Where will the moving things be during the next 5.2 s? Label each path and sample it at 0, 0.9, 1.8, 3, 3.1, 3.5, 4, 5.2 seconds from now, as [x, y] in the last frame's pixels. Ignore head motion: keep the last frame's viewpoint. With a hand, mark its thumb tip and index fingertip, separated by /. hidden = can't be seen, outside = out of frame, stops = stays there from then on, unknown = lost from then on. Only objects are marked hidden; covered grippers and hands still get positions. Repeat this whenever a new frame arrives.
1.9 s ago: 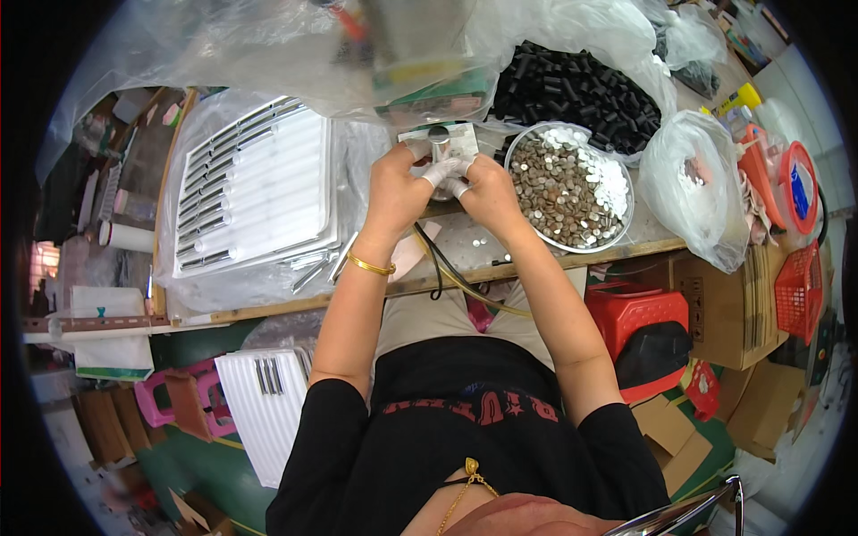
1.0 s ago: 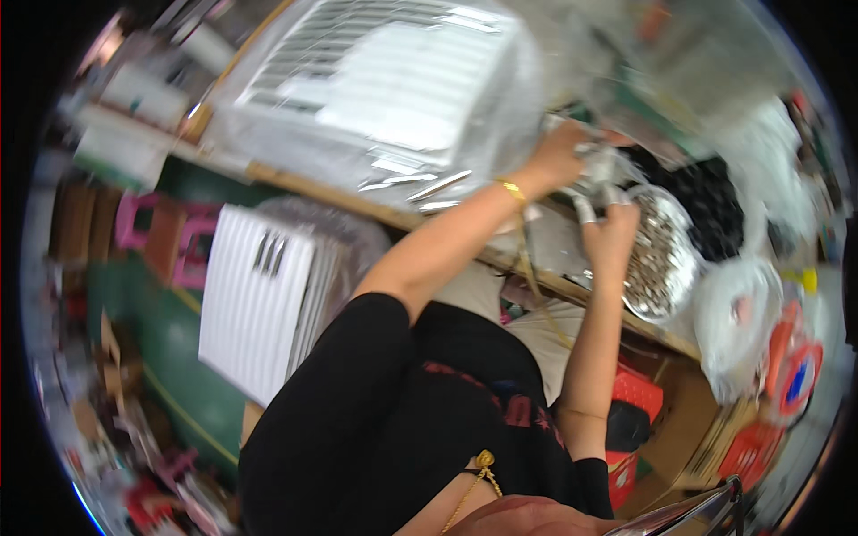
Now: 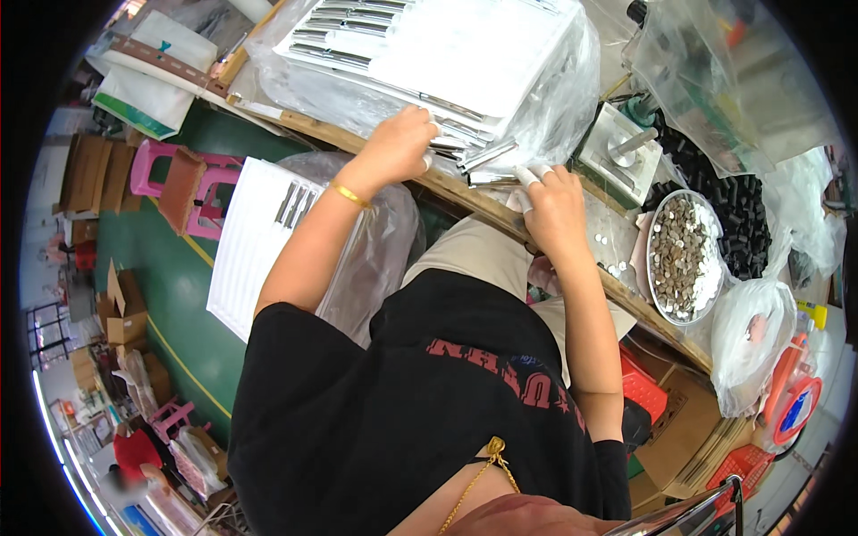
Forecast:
first bunch of chrome tubes: [469, 154] [535, 162] [267, 186] [261, 189] stops
left hand: [422, 151]/[430, 137] [503, 173]/[505, 159] [280, 185]/[266, 186] [375, 262]/[367, 235] [390, 273]/[380, 242] [376, 260]/[360, 223] [358, 262]/[348, 253] [444, 150]/[438, 118]
right hand: [528, 195]/[522, 175] [601, 215]/[604, 198] [586, 216]/[587, 200] [587, 248]/[593, 232] [590, 254]/[596, 238] [606, 279]/[613, 265] [617, 278]/[626, 264] [576, 269]/[582, 252]

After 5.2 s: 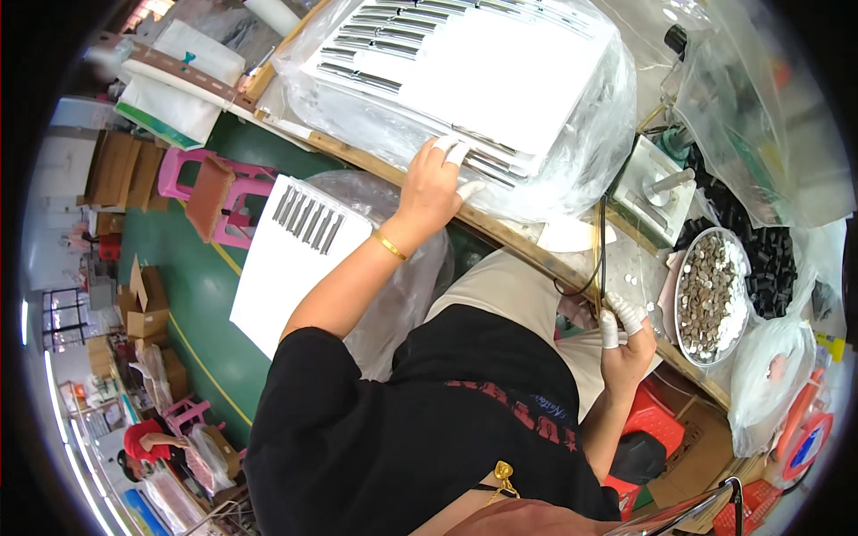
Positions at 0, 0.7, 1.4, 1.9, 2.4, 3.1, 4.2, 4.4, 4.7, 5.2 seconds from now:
second bunch of chrome tubes: [487, 166] [447, 180] [337, 236] [352, 243] stops
third bunch of chrome tubes: hidden hidden hidden hidden outside [497, 9] [662, 216] [662, 226] [648, 214] [643, 212]
black plastic sleeve: hidden hidden hidden hidden hidden hidden hidden [698, 189] [677, 172] [679, 186]
left hand: [476, 182]/[472, 149] [446, 194]/[447, 175] [348, 247]/[338, 242] [355, 246]/[324, 236] [429, 66]/[420, 38] [484, 9]/[501, 4] [627, 202]/[628, 197] [627, 210]/[627, 206] [624, 206]/[625, 202] [620, 221]/[634, 200]
right hand: [604, 312]/[612, 297] [605, 300]/[607, 284] [603, 298]/[606, 282] [593, 298]/[598, 282] [596, 295]/[603, 278] [729, 236]/[731, 228] [684, 186]/[692, 176] [684, 191]/[691, 177] [667, 187]/[677, 169] [710, 270]/[717, 264]

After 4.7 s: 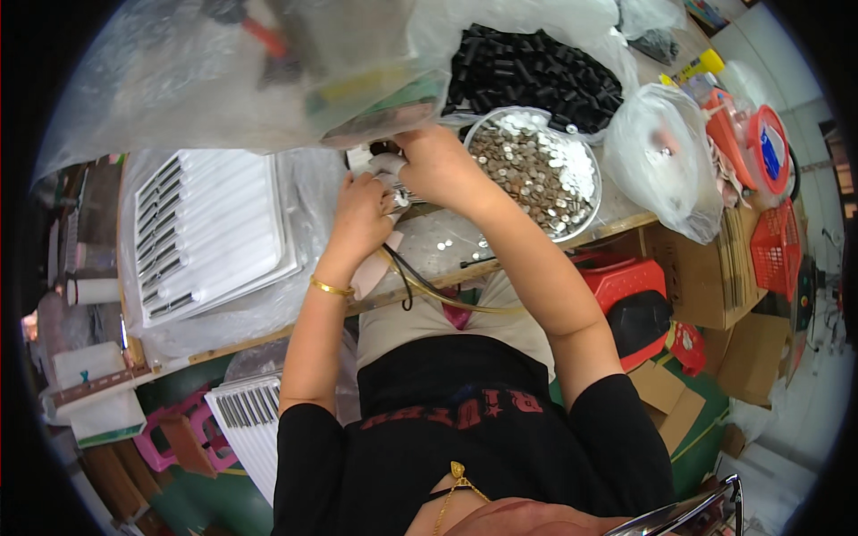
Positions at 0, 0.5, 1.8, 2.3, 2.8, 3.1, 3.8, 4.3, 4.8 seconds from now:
third bunch of chrome tubes: [395, 198] [364, 222] [353, 242] [348, 245] [312, 197] [305, 194] [330, 179] [326, 186] [340, 188]
small metal disc: hidden hidden [453, 146] [387, 146] [384, 147] [391, 146] hidden hidden hidden
left hand: [389, 204]/[386, 200] [381, 229]/[371, 207] [368, 226]/[375, 220] [362, 227]/[369, 217] [322, 178]/[319, 162] [322, 175]/[313, 168] [363, 169]/[353, 167] [361, 176]/[344, 163] [376, 176]/[362, 161]
right hand: [389, 162]/[386, 139] [514, 157]/[517, 145] [457, 152]/[450, 141] [407, 156]/[395, 142] [400, 159]/[389, 141] [404, 178]/[405, 155] [393, 201]/[394, 182] [383, 196]/[386, 160] [394, 194]/[393, 160]

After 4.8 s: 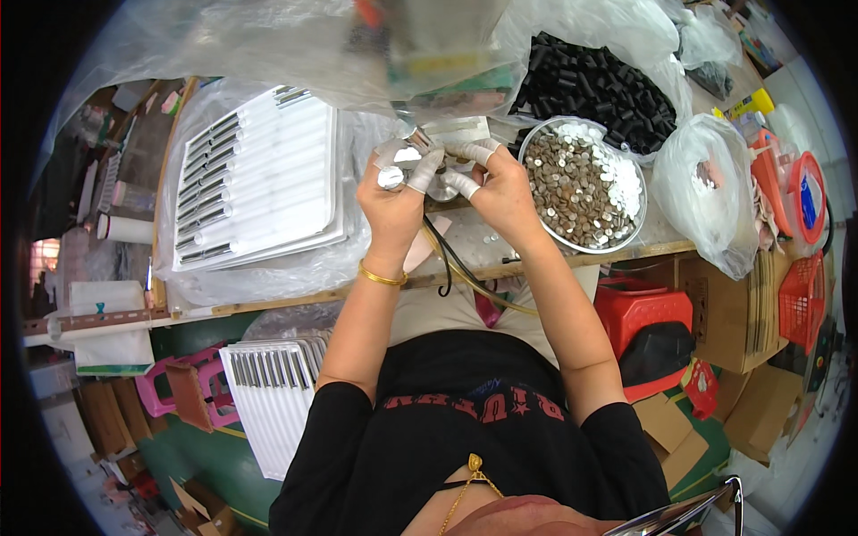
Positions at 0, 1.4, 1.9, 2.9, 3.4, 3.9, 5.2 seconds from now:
third bunch of chrome tubes: [402, 161] [437, 172] [381, 239] [394, 203] [410, 207] [412, 211] [458, 184]
left hand: [436, 158]/[424, 141] [457, 170]/[443, 150] [368, 244]/[366, 243] [422, 208]/[416, 196] [434, 211]/[431, 199] [435, 216]/[433, 206] [468, 190]/[452, 172]
right hand: [449, 179]/[452, 147] [565, 143]/[567, 137] [562, 145]/[564, 135] [514, 140]/[510, 139] [506, 133]/[502, 131] [517, 137]/[507, 132] [457, 158]/[461, 136]

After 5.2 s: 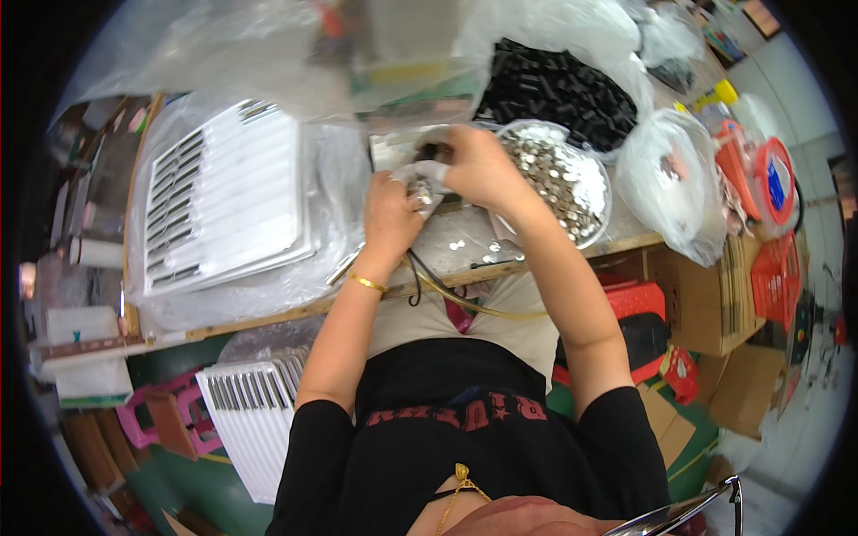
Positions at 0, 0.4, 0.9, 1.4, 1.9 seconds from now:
third bunch of chrome tubes: [420, 193] [411, 190] [379, 192] [393, 192] [389, 196]
black plastic sleeve: [429, 151] [416, 154] [403, 150] stops
left hand: [430, 198]/[413, 182] [417, 191]/[406, 175] [398, 191]/[383, 173] [409, 196]/[395, 184] [399, 196]/[388, 187]
right hand: [418, 168]/[421, 145] [415, 173]/[425, 154] [558, 174]/[560, 168] [557, 159]/[559, 152] [560, 164]/[556, 160]

